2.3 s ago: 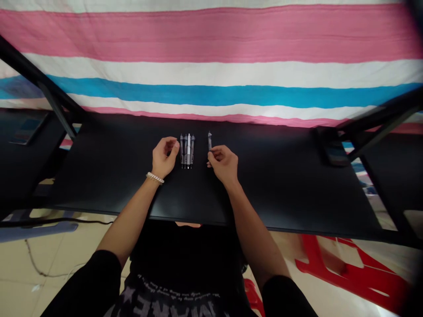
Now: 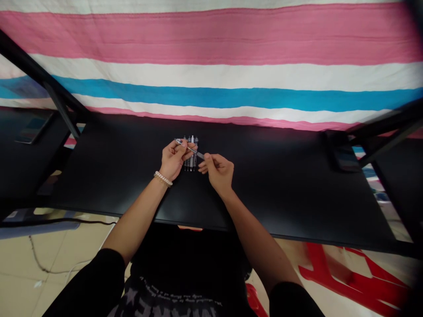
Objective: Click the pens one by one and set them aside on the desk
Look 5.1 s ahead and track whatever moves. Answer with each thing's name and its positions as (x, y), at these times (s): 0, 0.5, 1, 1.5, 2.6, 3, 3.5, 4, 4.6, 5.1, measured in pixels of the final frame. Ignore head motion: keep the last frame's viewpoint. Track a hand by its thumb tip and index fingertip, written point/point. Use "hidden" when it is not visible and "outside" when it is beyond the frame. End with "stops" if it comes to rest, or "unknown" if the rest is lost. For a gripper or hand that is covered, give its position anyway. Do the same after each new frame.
gray translucent pen: (193, 151) (191, 150) (189, 149) (188, 149) (148, 142) (148, 143) (148, 145) stops
gray translucent pen: (196, 154) (196, 154) (196, 154) (196, 154) (196, 154) (200, 151) (205, 149) (187, 149) (191, 148) (187, 147)
left hand: (188, 142)/(187, 143) (185, 139)/(180, 134) (184, 139)/(180, 136) (186, 140)/(183, 142) (156, 143)/(145, 129) (155, 147)/(151, 136) (166, 139)/(164, 137) (184, 140)/(183, 138) (183, 139)/(184, 143) (181, 137)/(181, 141)
right hand: (204, 153)/(201, 158) (200, 159)/(201, 155) (199, 157)/(201, 154) (201, 155)/(200, 159) (194, 166)/(193, 164) (196, 169)/(195, 168) (206, 158)/(204, 156) (197, 161)/(197, 155) (201, 159)/(198, 155) (197, 158)/(198, 156)

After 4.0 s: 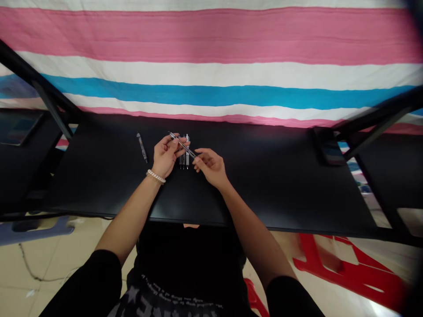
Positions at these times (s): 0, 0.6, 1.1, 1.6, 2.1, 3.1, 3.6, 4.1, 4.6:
gray translucent pen: (183, 146) (187, 145) (183, 144) (184, 145) (182, 145) (155, 152) (133, 155) (138, 140) (140, 144)
white pen: (188, 153) (188, 153) (188, 153) (188, 153) (188, 153) (188, 153) (188, 153) (196, 147) (181, 144)
left hand: (180, 138)/(178, 136) (179, 137)/(180, 141) (177, 135)/(177, 139) (173, 135)/(173, 139) (176, 135)/(176, 139) (135, 128)/(143, 135) (118, 129)/(113, 133) (145, 131)/(136, 129) (178, 137)/(177, 138)
right hand: (193, 159)/(193, 153) (197, 157)/(194, 153) (194, 156)/(195, 154) (198, 154)/(197, 154) (194, 155)/(193, 154) (200, 153)/(198, 160) (189, 162)/(188, 159) (195, 161)/(194, 160) (192, 154)/(189, 156)

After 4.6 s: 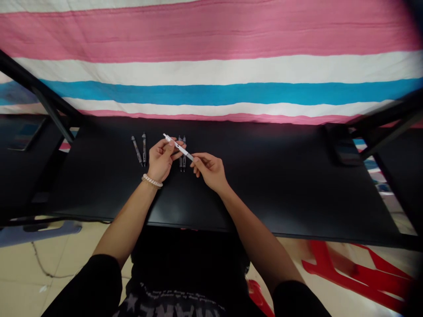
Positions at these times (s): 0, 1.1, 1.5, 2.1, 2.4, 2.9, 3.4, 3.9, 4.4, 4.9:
white pen: (180, 148) (180, 147) (173, 145) (182, 148) (181, 147) (180, 149) (181, 151) (156, 154) (153, 151) (146, 139)
left hand: (176, 141)/(176, 141) (176, 139)/(173, 144) (164, 136)/(163, 143) (179, 141)/(177, 145) (176, 140)/(174, 143) (176, 140)/(175, 145) (178, 142)/(177, 143) (138, 127)/(157, 149) (145, 129)/(158, 138) (156, 152)/(158, 141)
right hand: (192, 158)/(189, 159) (195, 159)/(191, 158) (200, 157)/(195, 158) (197, 159)/(194, 158) (194, 159)/(194, 156) (195, 157)/(195, 164) (192, 159)/(192, 162) (195, 161)/(193, 164) (191, 165)/(189, 163) (186, 168)/(186, 170)

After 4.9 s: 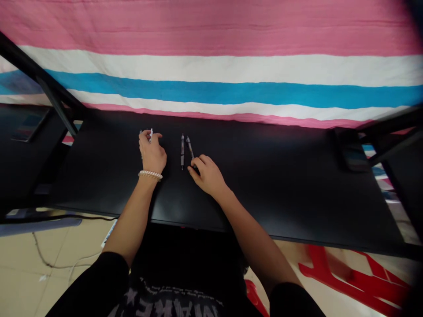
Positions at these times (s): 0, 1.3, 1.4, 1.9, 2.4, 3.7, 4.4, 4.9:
white pen: (151, 135) (151, 145) stops
gray translucent pen: (191, 151) (185, 145) (186, 146) (184, 146) (185, 146) (154, 154) (154, 150) (154, 147)
left hand: (160, 149)/(163, 137) (182, 137)/(178, 140) (183, 138)/(179, 140) (173, 133)/(169, 139) (182, 137)/(178, 140) (139, 123)/(144, 146) (171, 144)/(170, 139) (193, 145)/(187, 141)
right hand: (190, 167)/(190, 168) (198, 158)/(199, 155) (201, 155)/(200, 152) (202, 156)/(204, 153) (197, 158)/(200, 151) (194, 162)/(195, 170) (192, 165)/(192, 171) (193, 160)/(193, 156)

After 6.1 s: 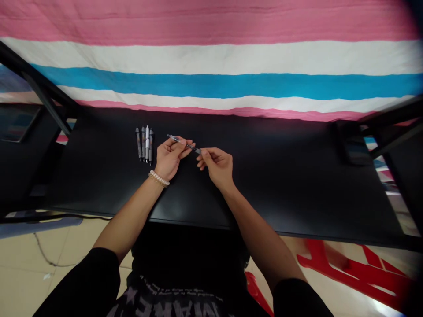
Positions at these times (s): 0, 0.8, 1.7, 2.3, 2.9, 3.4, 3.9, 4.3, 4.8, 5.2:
white pen: (147, 144) (147, 144) (147, 144) (147, 144) (149, 132) (188, 139) (204, 151) (199, 152) (199, 147) (197, 151)
gray translucent pen: (185, 144) (184, 145) (177, 150) (165, 155) (158, 138) hidden hidden hidden hidden hidden
left hand: (187, 140)/(183, 140) (184, 138)/(180, 140) (173, 131)/(174, 137) (163, 126)/(168, 136) (159, 143)/(146, 128) (184, 150)/(183, 141) (208, 154)/(200, 146) (210, 157)/(203, 147) (209, 147)/(205, 138) (205, 150)/(199, 149)
right hand: (200, 151)/(198, 149) (197, 152)/(197, 151) (202, 148)/(196, 158) (199, 149)/(195, 158) (195, 155)/(195, 162) (193, 158)/(194, 157) (187, 172)/(191, 149) (183, 173)/(188, 153) (191, 153)/(194, 155) (186, 160)/(194, 153)

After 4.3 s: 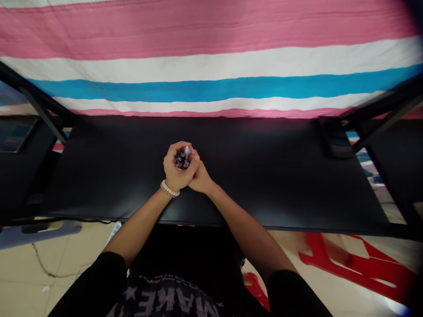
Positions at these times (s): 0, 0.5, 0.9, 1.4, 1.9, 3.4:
left hand: (197, 156)/(190, 147) (196, 147)/(193, 139) (194, 151)/(189, 150) (183, 150)/(178, 139) (183, 151)/(182, 140) (179, 147)/(178, 146)
right hand: (174, 173)/(178, 154) (179, 154)/(184, 156) (176, 161)/(185, 154) (182, 155)/(185, 157) (180, 153)/(187, 160) (191, 168)/(191, 159)

